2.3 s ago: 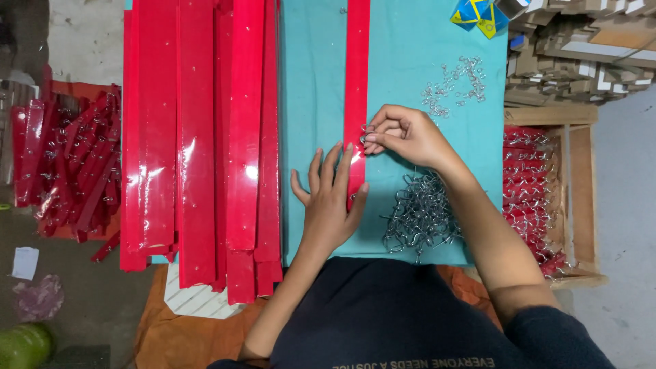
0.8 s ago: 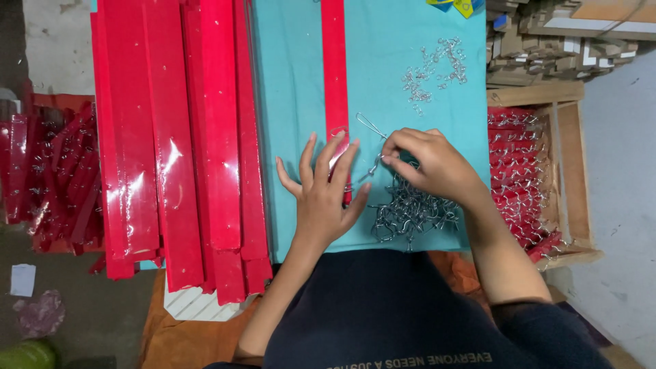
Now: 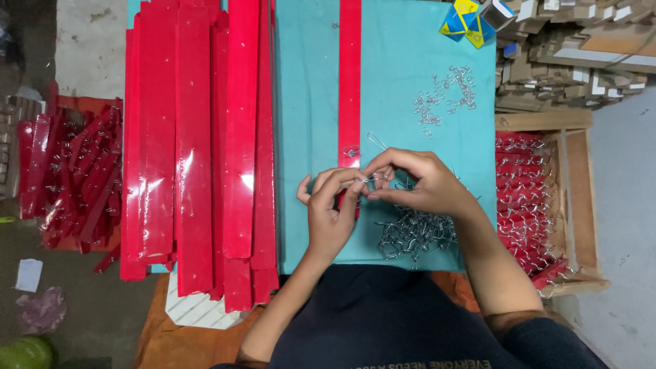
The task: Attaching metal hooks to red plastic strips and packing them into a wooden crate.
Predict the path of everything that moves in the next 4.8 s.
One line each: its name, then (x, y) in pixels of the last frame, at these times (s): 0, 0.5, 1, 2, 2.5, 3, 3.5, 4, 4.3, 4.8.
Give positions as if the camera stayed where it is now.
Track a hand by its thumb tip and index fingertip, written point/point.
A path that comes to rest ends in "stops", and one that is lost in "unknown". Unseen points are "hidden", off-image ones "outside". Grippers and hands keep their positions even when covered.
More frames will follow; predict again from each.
red plastic strip: (350, 103) (350, 103) (350, 103) (350, 103) (350, 103) (352, 116) (351, 124) stops
metal hook: (351, 153) (351, 153) (351, 153) (351, 153) (351, 153) (356, 169) (356, 179) hidden hidden hidden
metal hook: (371, 179) (365, 97) (361, 90) (348, 94) (350, 95) (353, 113) (353, 122) stops
metal hook: hidden hidden hidden hidden hidden hidden (412, 140) (407, 151) (400, 152) (389, 101)
metal hook: hidden hidden hidden hidden hidden hidden (395, 145) (392, 158) (379, 155) (339, 121)
left hand: (359, 181)/(364, 180) (367, 183)/(359, 143) (361, 183)/(355, 144) (374, 192)/(360, 149) (366, 203)/(348, 154) (365, 221)/(342, 169) (384, 224)/(346, 166) (383, 162)/(389, 147) (365, 158)/(373, 146) (361, 158)/(331, 117)
right hand: (367, 192)/(365, 176) (369, 96)/(370, 93) (366, 88)/(366, 86) (355, 101)/(353, 98) (402, 198)/(403, 181) (400, 174)/(401, 168) (420, 140)/(423, 136) (419, 156)/(420, 150) (404, 172)/(416, 150) (392, 99)/(411, 76)

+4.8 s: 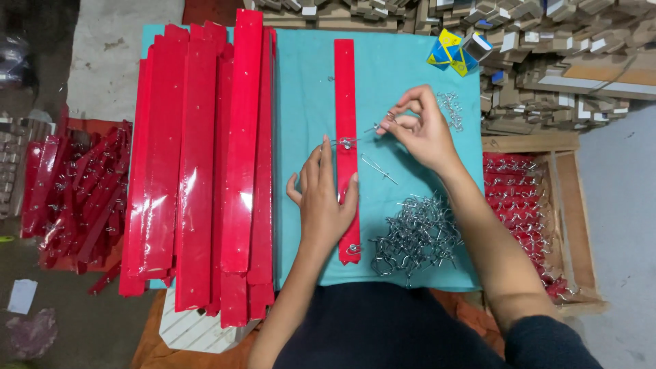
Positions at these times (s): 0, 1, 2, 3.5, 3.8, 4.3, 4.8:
metal hook: (381, 125) (358, 95) (337, 83) (343, 89) stops
metal hook: (334, 142) (315, 139) (315, 139) (367, 46) (356, 37) (356, 38) (352, 42)
left hand: (355, 177)/(326, 139) (332, 172)/(307, 144) (332, 172)/(307, 144) (337, 174)/(338, 144) (335, 176)/(329, 146) stops
right hand: (384, 124)/(400, 103) (359, 97)/(356, 92) (351, 91)/(348, 92) (362, 46)/(357, 51) (350, 42)/(352, 43) (352, 41)/(351, 41) (347, 41)/(349, 43)

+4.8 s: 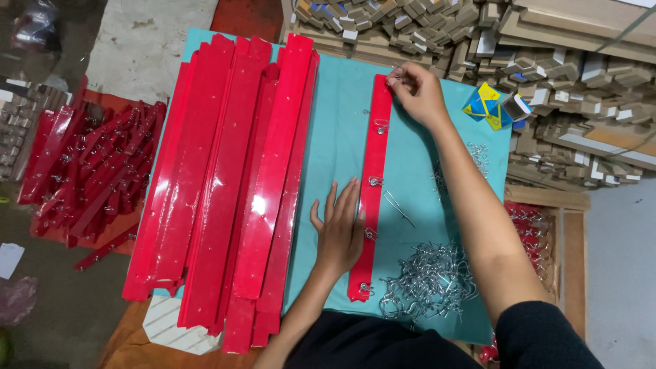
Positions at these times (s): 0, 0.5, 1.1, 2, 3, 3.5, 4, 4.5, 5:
red plastic strip: (372, 187) (372, 187) (372, 187) (378, 187) (384, 163) (433, 171) (491, 247) (571, 364) outside
metal hook: (370, 235) (370, 235) (370, 235) (372, 237) (373, 227) (401, 217) (438, 271) (505, 360) outside
metal hook: (374, 181) (374, 181) (374, 181) (381, 187) (386, 170) (438, 200) (510, 243) (583, 368) outside
metal hook: (381, 126) (381, 126) (381, 126) (390, 127) (403, 101) (509, 96) (593, 237) outside outside
metal hook: (395, 79) (402, 81) (390, 82) (397, 79) (418, 40) hidden hidden hidden outside
left hand: (361, 210)/(358, 182) (363, 211)/(359, 185) (363, 213)/(360, 186) (390, 236)/(355, 186) (387, 234)/(369, 198) (374, 260)/(358, 211) (385, 307)/(382, 263) outside/(456, 345) outside
right hand: (391, 79)/(392, 81) (401, 82)/(400, 78) (387, 88)/(389, 83) (382, 60)/(392, 79) (391, 151)/(394, 127) (436, 155)/(442, 141) (504, 224)/(506, 210) (575, 339)/(563, 327) outside

